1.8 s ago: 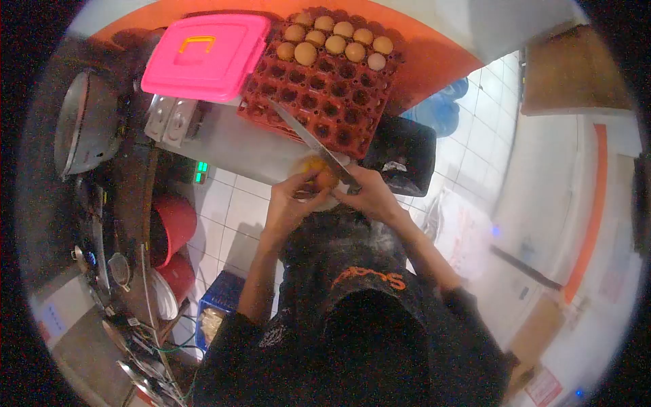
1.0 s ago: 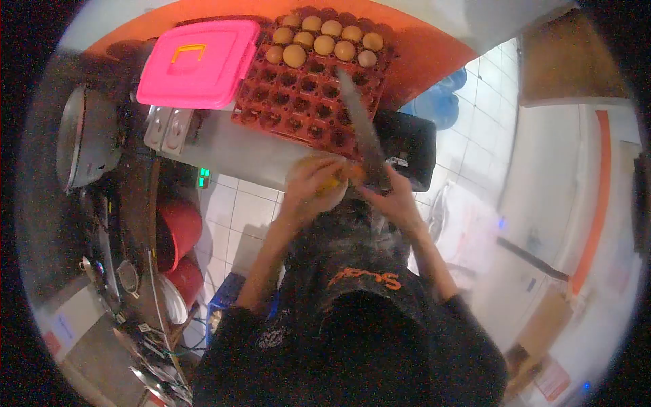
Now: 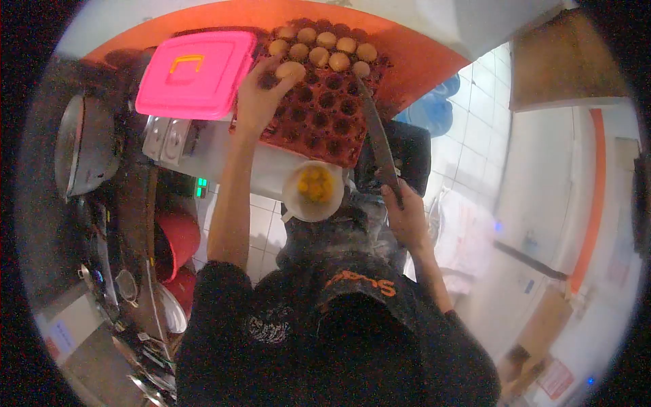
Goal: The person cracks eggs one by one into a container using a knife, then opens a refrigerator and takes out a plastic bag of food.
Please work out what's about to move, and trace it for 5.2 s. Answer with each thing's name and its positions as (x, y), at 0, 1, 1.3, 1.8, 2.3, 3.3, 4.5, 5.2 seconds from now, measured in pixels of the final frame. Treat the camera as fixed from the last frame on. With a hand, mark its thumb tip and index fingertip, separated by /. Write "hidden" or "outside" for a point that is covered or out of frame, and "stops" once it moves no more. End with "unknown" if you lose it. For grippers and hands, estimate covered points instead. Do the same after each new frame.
large kitchen knife: (381, 148) (318, 177) (301, 162) (300, 158) (335, 151) (447, 152) (477, 174) (324, 188)
brown egg: (290, 72) (311, 201) (313, 196) (314, 195) (327, 188) (414, 159) hidden hidden
brown egg: (270, 66) (270, 66) (270, 66) (270, 66) (270, 66) (270, 66) (266, 61) (296, 168)
left hand: (295, 82)/(283, 65) (305, 204)/(305, 195) (314, 203)/(307, 182) (307, 205)/(304, 179) (315, 202)/(315, 177) (346, 163)/(343, 133) (278, 63)/(265, 57) (296, 177)/(287, 162)
right hand: (383, 190)/(383, 180) (338, 222)/(340, 200) (323, 206)/(319, 172) (323, 203)/(315, 166) (340, 199)/(340, 171) (432, 164)/(433, 154) (442, 202)/(453, 182) (341, 209)/(337, 195)

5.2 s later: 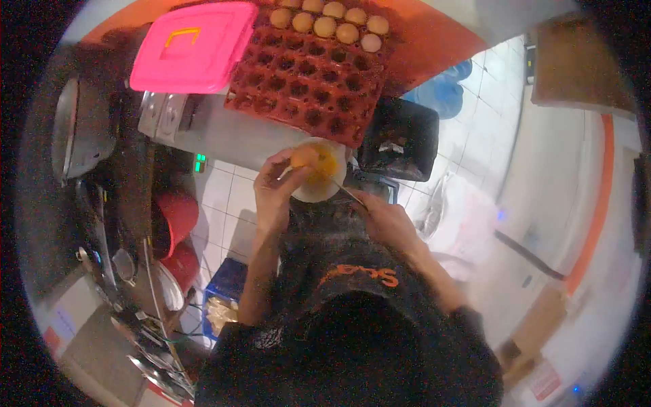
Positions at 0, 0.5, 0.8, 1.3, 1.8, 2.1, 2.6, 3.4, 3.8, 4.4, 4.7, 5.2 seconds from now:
large kitchen knife: (336, 183) (334, 185) (338, 191) (325, 161) (299, 138) (295, 137) (298, 138) (443, 143) (437, 169) (388, 147) (320, 163) (320, 183)
brown egg: (304, 159) (304, 175) (306, 169) (302, 176) (309, 174) (308, 170) (309, 171) (416, 155) hidden hidden hidden hidden
brown egg: (281, 17) (281, 17) (281, 17) (281, 17) (281, 17) (281, 17) (281, 17) (281, 17) (289, 15) (285, 67) (307, 164) (307, 170)
left hand: (304, 170)/(294, 150) (301, 178)/(297, 166) (293, 173)/(300, 169) (293, 172)/(300, 169) (309, 183)/(305, 166) (312, 183)/(304, 162) (305, 184)/(300, 158) (396, 161)/(400, 134) (295, 24)/(295, 0) (285, 74)/(280, 60) (308, 170)/(305, 157) (292, 178)/(301, 173)
right hand: (355, 210)/(351, 192) (358, 214)/(350, 195) (361, 217)/(353, 198) (347, 208)/(348, 188) (319, 186)/(319, 156) (316, 183)/(312, 152) (320, 181)/(314, 149) (431, 183)/(441, 163) (423, 197)/(433, 187) (392, 197)/(393, 185) (352, 202)/(349, 184) (351, 212)/(339, 189)

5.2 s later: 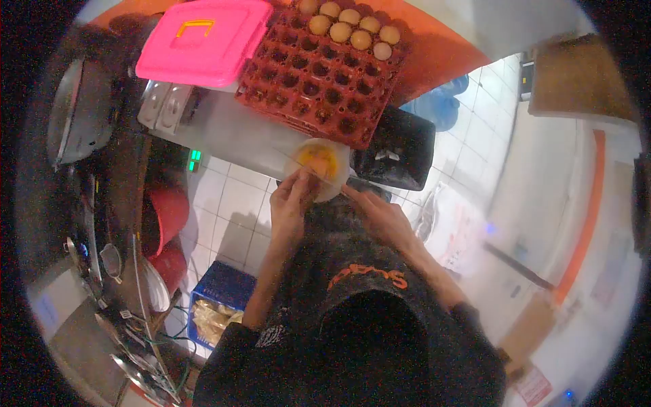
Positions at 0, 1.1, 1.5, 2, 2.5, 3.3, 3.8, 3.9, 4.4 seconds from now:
large kitchen knife: (328, 182) (313, 134) (309, 131) (320, 129) (324, 138) (442, 166) (372, 147) (343, 161) (338, 186)
brown egg: (361, 40) (361, 40) (361, 40) (361, 40) (361, 40) (359, 42) (335, 135) (327, 156) (315, 168)
left hand: (303, 175)/(310, 172) (320, 185)/(315, 162) (324, 182)/(319, 158) (320, 183)/(314, 157) (308, 180)/(315, 157) (366, 45)/(376, 33) (340, 137)/(333, 118) (328, 161)/(321, 142) (315, 181)/(310, 170)
right hand: (356, 211)/(346, 189) (330, 184)/(330, 146) (329, 183)/(327, 143) (332, 184)/(332, 147) (334, 182)/(338, 149) (430, 191)/(435, 178) (387, 193)/(383, 178) (368, 198)/(365, 180) (357, 211)/(347, 190)

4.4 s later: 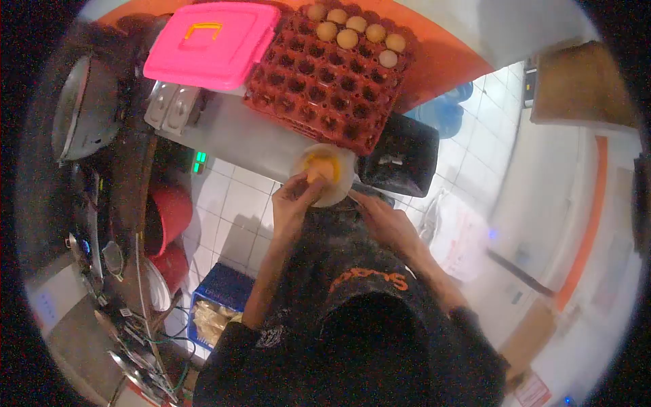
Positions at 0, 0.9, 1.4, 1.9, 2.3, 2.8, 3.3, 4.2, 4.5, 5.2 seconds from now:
large kitchen knife: (343, 190) (322, 143) (317, 139) (393, 138) (467, 173) (434, 167) (368, 148) (348, 190) (338, 149) (313, 133)
brown egg: (320, 172) (331, 181) (329, 177) (377, 171) hidden hidden hidden hidden hidden hidden
pale egg: (388, 58) (388, 58) (388, 58) (388, 58) (389, 59) (392, 61) (341, 139) (316, 161) (325, 171) (327, 175)
left hand: (321, 184)/(316, 173) (328, 187)/(326, 169) (326, 188)/(325, 162) (363, 182)/(365, 157) (403, 74)/(403, 60) (401, 65)/(395, 56) (345, 149)/(339, 133) (302, 162)/(311, 164) (317, 173)/(318, 166) (323, 188)/(319, 165)
right hand: (362, 215)/(352, 194) (346, 192)/(342, 156) (342, 189)/(336, 152) (385, 190)/(394, 164) (443, 200)/(453, 189) (421, 194)/(427, 185) (385, 194)/(382, 181) (366, 214)/(359, 195) (351, 201)/(357, 174) (337, 185)/(334, 149)

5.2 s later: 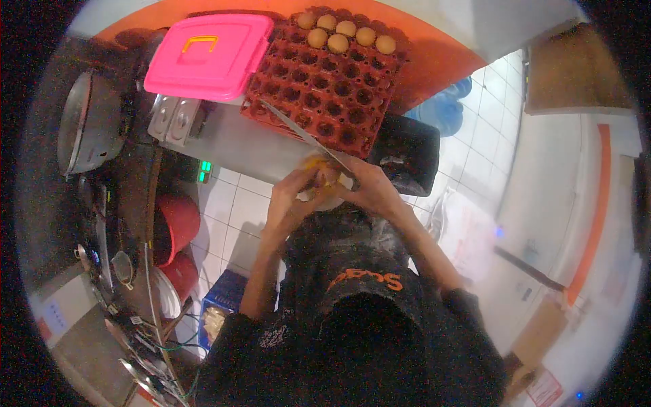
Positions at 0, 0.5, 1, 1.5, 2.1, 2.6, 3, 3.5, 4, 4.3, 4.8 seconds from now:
large kitchen knife: (308, 138) (347, 138) (461, 172) (433, 161) (337, 156) (346, 189) (349, 195) (332, 141) (310, 141) (310, 142) (409, 137)
pale egg: (325, 178) (345, 171) hidden hidden hidden hidden hidden hidden hidden hidden hidden
brown egg: (338, 44) (338, 44) (339, 44) (336, 41) (323, 166) (319, 168) (316, 169) (328, 176) (323, 174) (326, 177) (386, 168)
left hand: (322, 191)/(317, 168) (336, 180)/(340, 160) (347, 52)/(346, 42) (346, 46)/(342, 26) (321, 170)/(316, 157) (306, 169)/(313, 167) (300, 168)/(310, 168) (318, 173)/(320, 170) (326, 187)/(318, 164) (316, 188)/(314, 163) (374, 181)/(377, 156)
right hand: (334, 188)/(330, 152) (362, 188)/(363, 163) (441, 199)/(448, 194) (423, 195)/(425, 182) (367, 200)/(364, 184) (367, 211)/(359, 193) (371, 218)/(364, 198) (351, 196)/(354, 169) (332, 187)/(328, 151) (337, 187)/(332, 157) (397, 186)/(405, 163)

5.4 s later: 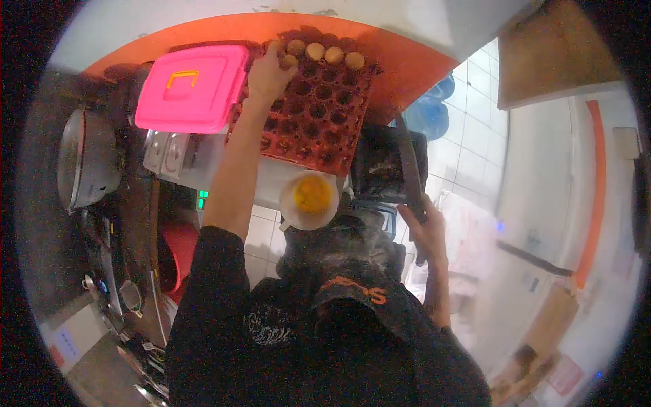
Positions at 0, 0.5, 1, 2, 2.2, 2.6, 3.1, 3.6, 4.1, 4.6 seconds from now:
large kitchen knife: (411, 178) (336, 168) (323, 196) (299, 164) (293, 165) (289, 166) (305, 164) (450, 188) (334, 313) (310, 326)
brown egg: (289, 62) (299, 153) (290, 185) (307, 199) (306, 198) (307, 198) (311, 196) (417, 189) hidden hidden
left hand: (294, 61)/(282, 46) (298, 164)/(290, 147) (296, 195)/(287, 179) (305, 207)/(300, 189) (308, 210)/(301, 189) (308, 213)/(300, 186) (303, 209)/(302, 188) (386, 194)/(395, 156) (323, 248)/(337, 227) (388, 345)/(406, 336)
right hand: (402, 206)/(409, 198) (360, 210)/(357, 196) (344, 221)/(336, 206) (323, 213)/(319, 180) (318, 210)/(308, 173) (312, 211)/(305, 176) (324, 208)/(320, 184) (431, 222)/(442, 213) (320, 316)/(322, 318) (299, 329)/(297, 328)

